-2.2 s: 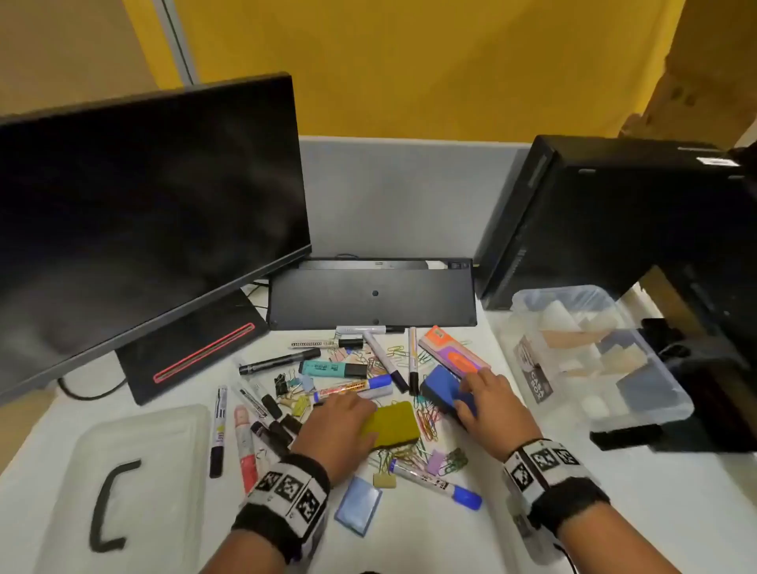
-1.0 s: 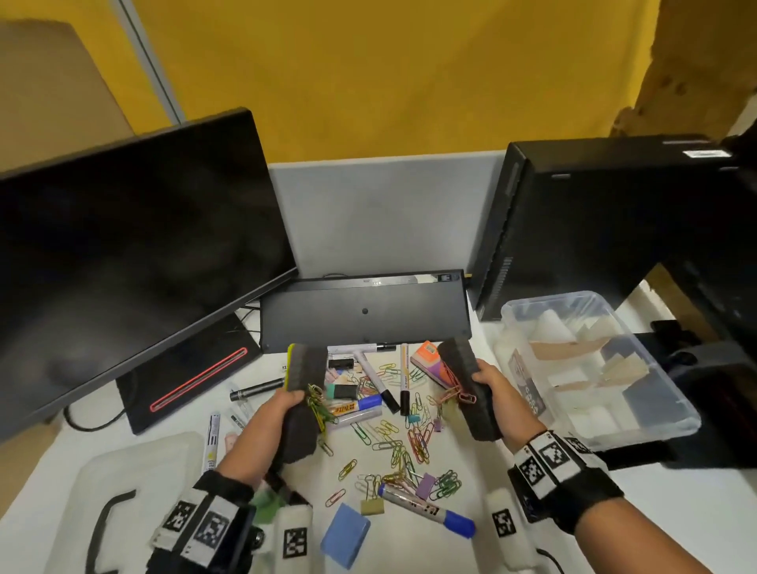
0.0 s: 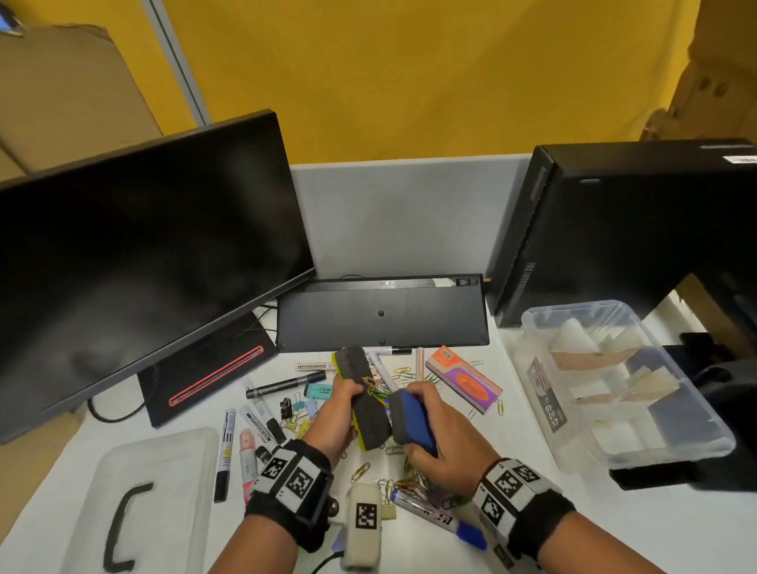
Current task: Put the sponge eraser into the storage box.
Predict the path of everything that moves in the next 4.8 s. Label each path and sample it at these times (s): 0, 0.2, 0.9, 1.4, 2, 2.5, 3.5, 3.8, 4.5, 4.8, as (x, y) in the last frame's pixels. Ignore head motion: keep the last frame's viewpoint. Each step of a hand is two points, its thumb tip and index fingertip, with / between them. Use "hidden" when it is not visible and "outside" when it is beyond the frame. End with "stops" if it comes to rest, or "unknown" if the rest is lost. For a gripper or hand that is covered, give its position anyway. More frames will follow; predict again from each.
yellow sponge eraser: (361, 398) (361, 400) (350, 392) (348, 393) (351, 394) (346, 403) (363, 409) (338, 395) (326, 401) (338, 405)
blue sponge eraser: (412, 423) (411, 427) (407, 440) (404, 436) (405, 431) (415, 396) (391, 398) (361, 384) (349, 392) (361, 396)
cluster of coloured paper clips: hidden hidden hidden hidden hidden hidden (404, 410) (379, 386) (350, 380) (370, 386)
left hand: (359, 386)/(368, 381) (360, 388)/(373, 383) (340, 385)/(361, 375) (338, 382)/(363, 376) (340, 382)/(362, 376) (339, 392)/(356, 383) (387, 392)/(396, 382) (359, 378)/(368, 367) (337, 382)/(352, 372) (351, 385)/(366, 378)
right hand: (399, 448)/(401, 396) (397, 452)/(399, 396) (390, 464)/(388, 397) (387, 458)/(386, 395) (390, 455)/(388, 403) (410, 405)/(401, 380) (393, 357)/(385, 350) (404, 362)/(408, 350) (404, 404)/(394, 387) (382, 396)/(385, 395)

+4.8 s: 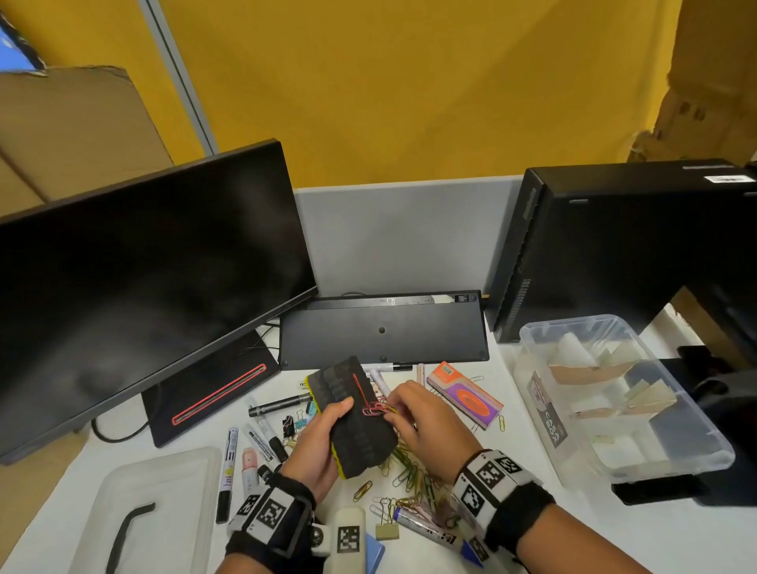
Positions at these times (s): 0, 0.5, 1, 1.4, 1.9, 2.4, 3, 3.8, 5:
yellow sponge eraser: (341, 421) (342, 426) (339, 432) (357, 438) (348, 435) (309, 454) (306, 449) (388, 450) (468, 438)
blue sponge eraser: (363, 412) (363, 417) (361, 424) (376, 434) (367, 431) (330, 449) (329, 443) (406, 446) (490, 440)
orange and purple eraser: (465, 394) (465, 394) (465, 394) (465, 394) (465, 394) (455, 382) (441, 392) (680, 433) (688, 459)
left hand: (353, 401)/(368, 394) (358, 405)/(374, 398) (354, 412)/(366, 408) (377, 421)/(379, 411) (366, 411)/(367, 402) (330, 430)/(330, 422) (330, 427)/(334, 421) (407, 426)/(415, 425) (497, 460)/(478, 409)
right hand: (383, 412)/(387, 411) (380, 423)/(376, 403) (412, 437)/(405, 423) (379, 412)/(382, 409) (433, 464)/(434, 461) (465, 400)/(468, 371) (459, 382)/(452, 393) (666, 408)/(671, 404) (501, 388)/(476, 394)

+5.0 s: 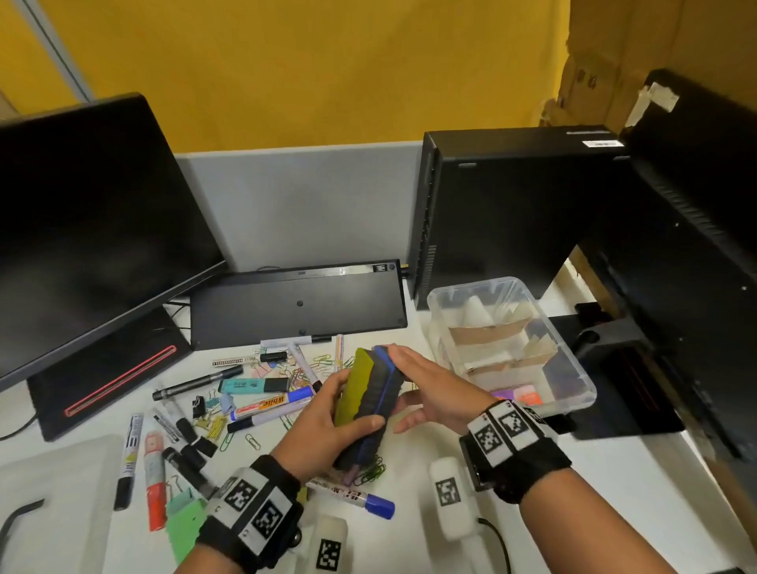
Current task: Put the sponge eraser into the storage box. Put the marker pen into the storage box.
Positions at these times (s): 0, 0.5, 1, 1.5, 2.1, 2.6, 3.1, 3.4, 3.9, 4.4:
yellow sponge eraser: (356, 400) (330, 404) (319, 413) (312, 419) (463, 384) (525, 383) (501, 392) (494, 397) (497, 394) (520, 393)
blue sponge eraser: (380, 400) (493, 340) (509, 381) (505, 391) (492, 388) (480, 385) hidden hidden hidden hidden
small green block: (187, 529) (187, 529) (187, 529) (187, 529) (187, 529) (187, 529) (187, 529) (187, 529) (187, 529) (187, 513)
small light blue block: (269, 522) (269, 522) (269, 522) (269, 522) (269, 522) (269, 522) (269, 522) (269, 522) (264, 537) (230, 492)
left hand: (381, 418)/(368, 372) (354, 413)/(339, 367) (342, 419)/(331, 388) (329, 428)/(325, 395) (469, 410)/(447, 349) (493, 393)/(471, 345) (491, 392)/(470, 348) (490, 394)/(468, 350) (314, 494)/(290, 445) (250, 507)/(239, 457)
right hand: (385, 350)/(370, 358) (516, 311)/(507, 291) (533, 361)/(543, 349) (533, 377)/(543, 365) (473, 358)/(461, 349) (544, 369)/(550, 358) (530, 383)/(544, 357) (523, 385)/(523, 388) (535, 390)/(531, 391) (378, 403)/(386, 412)

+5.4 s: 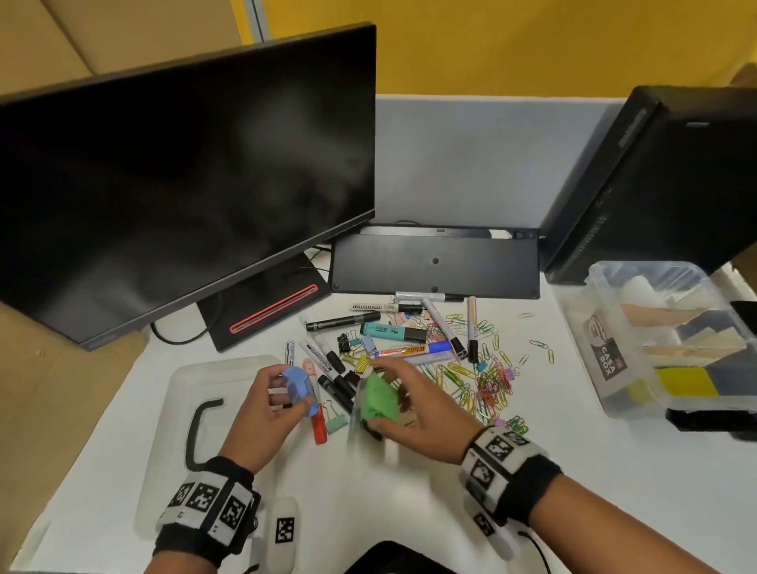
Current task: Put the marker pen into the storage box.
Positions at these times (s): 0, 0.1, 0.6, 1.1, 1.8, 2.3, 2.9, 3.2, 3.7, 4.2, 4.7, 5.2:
small green block: (380, 400) (422, 370) (636, 322) (685, 375) (662, 380) stops
small light blue block: (299, 389) (312, 386) (410, 369) (444, 367) (439, 371) (687, 351) (705, 379) (692, 380) (704, 378) stops
pair of white markers with black caps: (458, 329) (458, 329) (458, 329) (458, 329) (458, 329) (458, 329) (458, 329) (458, 329) (458, 329) (458, 329) (455, 324) (442, 320)
left hand: (310, 400)/(296, 370) (320, 400)/(307, 369) (414, 385)/(399, 343) (447, 383)/(437, 347) (444, 385)/(433, 349) (685, 376)/(672, 326) (679, 382)/(663, 338) (677, 382)/(661, 339) (519, 370)/(518, 354) (406, 356)/(407, 350) (400, 364)/(401, 356) (403, 347)/(401, 340)
right hand: (370, 420)/(368, 364) (417, 381)/(412, 347) (636, 317)/(621, 302) (678, 376)/(685, 366) (657, 372)/(666, 376) (702, 342)/(658, 347) (716, 369)/(720, 373) (720, 377)/(713, 376) (727, 353)/(727, 353) (522, 341)/(512, 340) (464, 337)/(470, 315) (449, 342)/(457, 342)

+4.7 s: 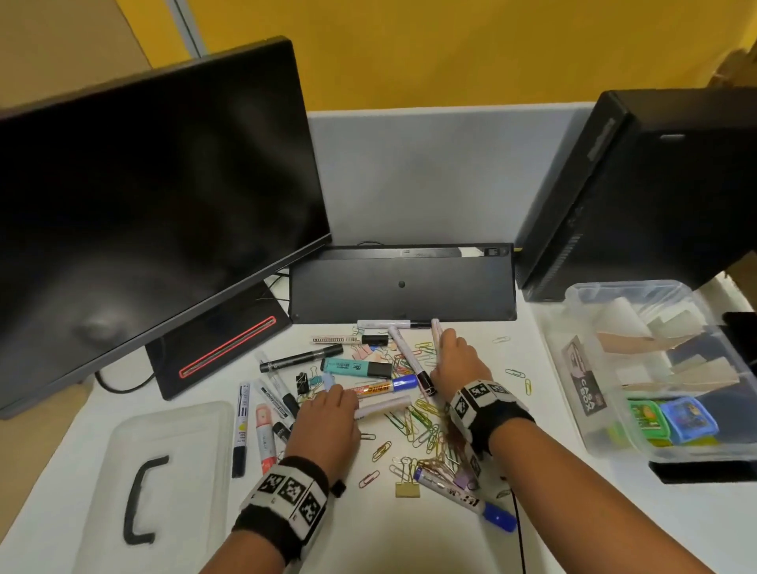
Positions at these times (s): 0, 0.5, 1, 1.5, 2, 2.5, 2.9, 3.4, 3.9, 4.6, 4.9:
pair of white markers with black caps: (425, 354) (411, 350) (456, 342) (664, 342) (645, 364) hidden hidden hidden hidden hidden hidden
blue-capped marker with orange label: (381, 387) (381, 385) (386, 380) (430, 389) (438, 397) (491, 382) (572, 370) (652, 370) hidden hidden hidden
white marker with black cap: (378, 402) (373, 392) (377, 381) (423, 390) (436, 404) (485, 404) (543, 390) (492, 387) (630, 365) hidden hidden
left hand: (360, 409)/(361, 399) (365, 387)/(364, 377) (368, 394)/(360, 374) (405, 404)/(401, 398) (413, 416)/(405, 418) (472, 415)/(468, 415) (518, 401)/(525, 399) (473, 399)/(478, 379) (606, 369)/(606, 351) (672, 373)/(677, 355) (548, 407)/(553, 402)
right hand: (435, 368)/(441, 343) (418, 375)/(427, 374) (480, 358)/(483, 357) (717, 359)/(706, 347) (676, 367)/(663, 360) (631, 353)/(614, 347) (596, 348)/(592, 338) (673, 361)/(681, 361) (704, 397)/(731, 377) (699, 403)/(716, 386) (701, 399)/(715, 383)

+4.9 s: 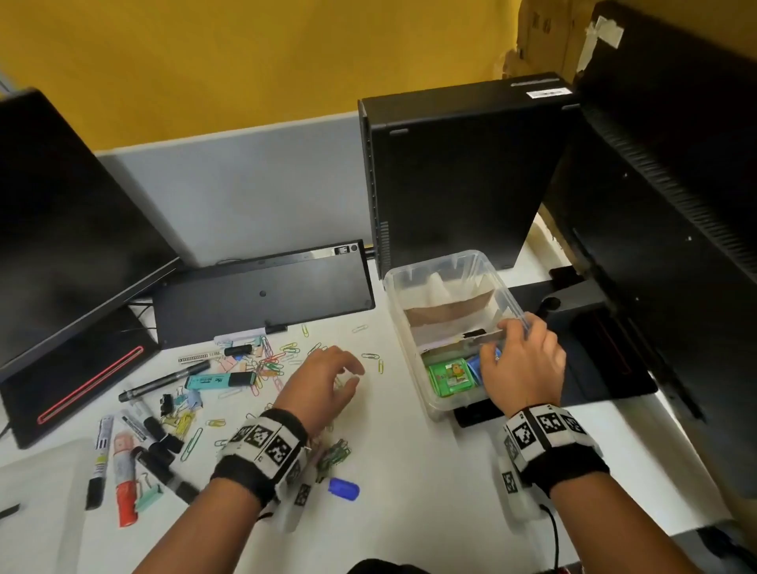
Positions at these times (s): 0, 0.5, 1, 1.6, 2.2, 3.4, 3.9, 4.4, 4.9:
blue-capped whiteboard marker: (319, 480) (337, 444) hidden hidden hidden hidden hidden hidden hidden
pair of slim white markers: (233, 344) (233, 344) (233, 344) (233, 344) (229, 343) (259, 335) (273, 331) (452, 305) (454, 330)
teal highlighter: (220, 381) (220, 381) (220, 381) (220, 381) (223, 381) (169, 376) (163, 391) (254, 395) (256, 404)
black marker pen: (164, 381) (164, 381) (164, 381) (164, 381) (164, 381) (179, 374) (175, 376) (271, 381) (274, 391)
left hand: (361, 377)/(366, 373) (347, 447)/(341, 435) (466, 312)/(460, 307) (203, 421)/(216, 410) (212, 386)/(226, 364) (162, 383)/(165, 369) (162, 399)/(163, 390) (255, 406)/(256, 393) (258, 418)/(261, 399)
right hand: (493, 346)/(505, 330) (492, 343)/(508, 324) (490, 348)/(509, 328) (365, 357)/(365, 336) (237, 362)/(226, 344) (269, 339)/(277, 328) (292, 347)/(291, 344) (493, 317)/(479, 310) (471, 330)/(468, 332)

